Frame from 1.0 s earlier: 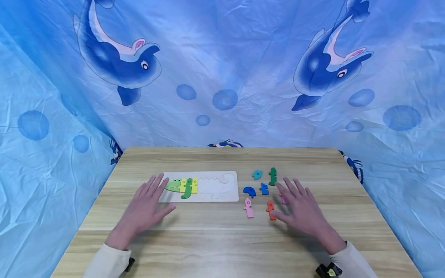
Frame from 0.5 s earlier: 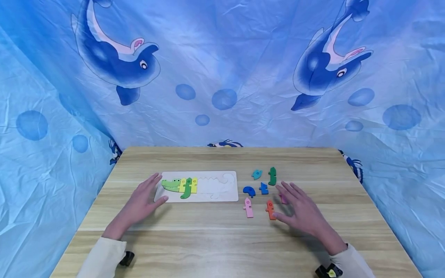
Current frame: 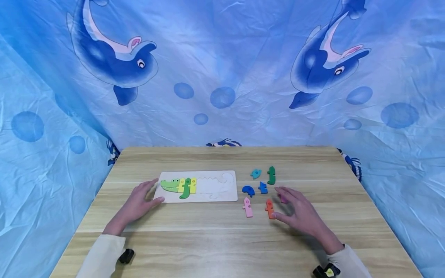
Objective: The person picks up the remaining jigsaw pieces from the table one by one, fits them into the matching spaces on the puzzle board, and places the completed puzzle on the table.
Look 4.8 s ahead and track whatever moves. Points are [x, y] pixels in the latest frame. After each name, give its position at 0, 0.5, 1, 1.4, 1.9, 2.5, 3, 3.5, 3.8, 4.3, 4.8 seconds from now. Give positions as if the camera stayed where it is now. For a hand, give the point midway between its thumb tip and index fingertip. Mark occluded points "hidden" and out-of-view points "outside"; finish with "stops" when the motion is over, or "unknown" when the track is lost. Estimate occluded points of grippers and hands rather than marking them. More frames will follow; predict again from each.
orange puzzle piece: [270, 208] [270, 208] [270, 208] [270, 208] [270, 207] [272, 205] [267, 196] [254, 185] [244, 180] [225, 175] [210, 175]
right hand: [271, 202] [270, 203] [267, 210] [267, 211] [266, 212] [267, 209] [263, 198] [249, 188] [239, 181] [220, 176] [204, 177]

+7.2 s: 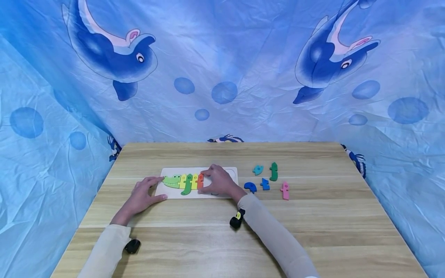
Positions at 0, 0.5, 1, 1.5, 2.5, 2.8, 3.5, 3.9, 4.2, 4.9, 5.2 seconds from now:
light pink puzzle piece: [250, 204] [250, 204] [250, 204] [250, 204] [250, 204] [250, 204] [250, 203] [250, 204] [251, 204] [249, 192] [246, 185]
right hand: [194, 184] [197, 180] [220, 176] [238, 184] [245, 205] [245, 205] [244, 206] [244, 207] [245, 207] [244, 194] [240, 186]

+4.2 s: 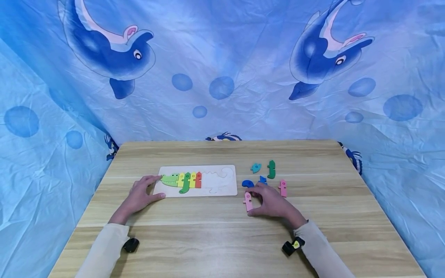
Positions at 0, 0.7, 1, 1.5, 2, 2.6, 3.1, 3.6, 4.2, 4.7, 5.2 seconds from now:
light pink puzzle piece: [249, 202] [247, 189] [243, 182] [235, 174] [222, 170] [210, 173] [207, 176] [205, 178] stops
right hand: [243, 205] [242, 192] [238, 184] [230, 176] [216, 172] [203, 175] [200, 179] [199, 180] stops

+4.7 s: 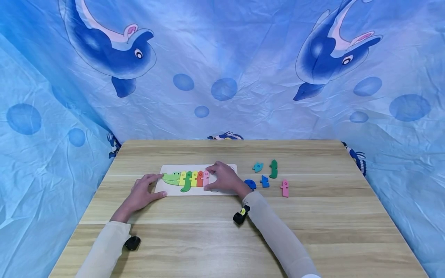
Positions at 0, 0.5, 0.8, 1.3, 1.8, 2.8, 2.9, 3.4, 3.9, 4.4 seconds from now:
right hand: [199, 181] [199, 180] [199, 180] [202, 176] [223, 169] [275, 176] [279, 177] [282, 187] stops

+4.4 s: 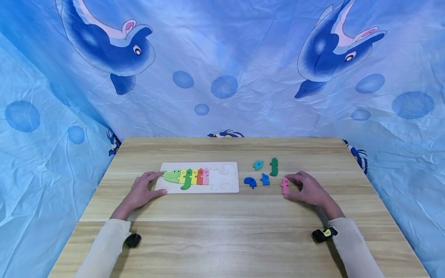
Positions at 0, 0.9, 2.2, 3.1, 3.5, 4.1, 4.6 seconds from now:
dark pink puzzle piece: [286, 186] [278, 178] [233, 168] [214, 173] [213, 174] stops
right hand: [282, 188] [274, 180] [228, 169] [208, 174] [206, 175] stops

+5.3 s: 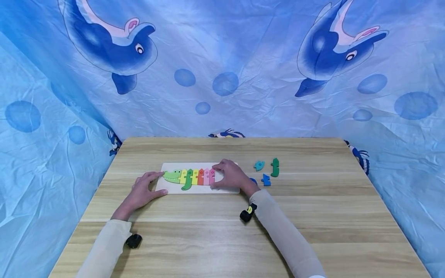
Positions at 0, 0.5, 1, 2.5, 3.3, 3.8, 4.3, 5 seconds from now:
dark green puzzle piece: [275, 168] [275, 168] [275, 168] [275, 168] [276, 167] [277, 166] [272, 161] [257, 162]
right hand: [207, 178] [220, 168] [244, 164] [274, 166] [272, 168] [273, 167] [268, 164] [252, 164]

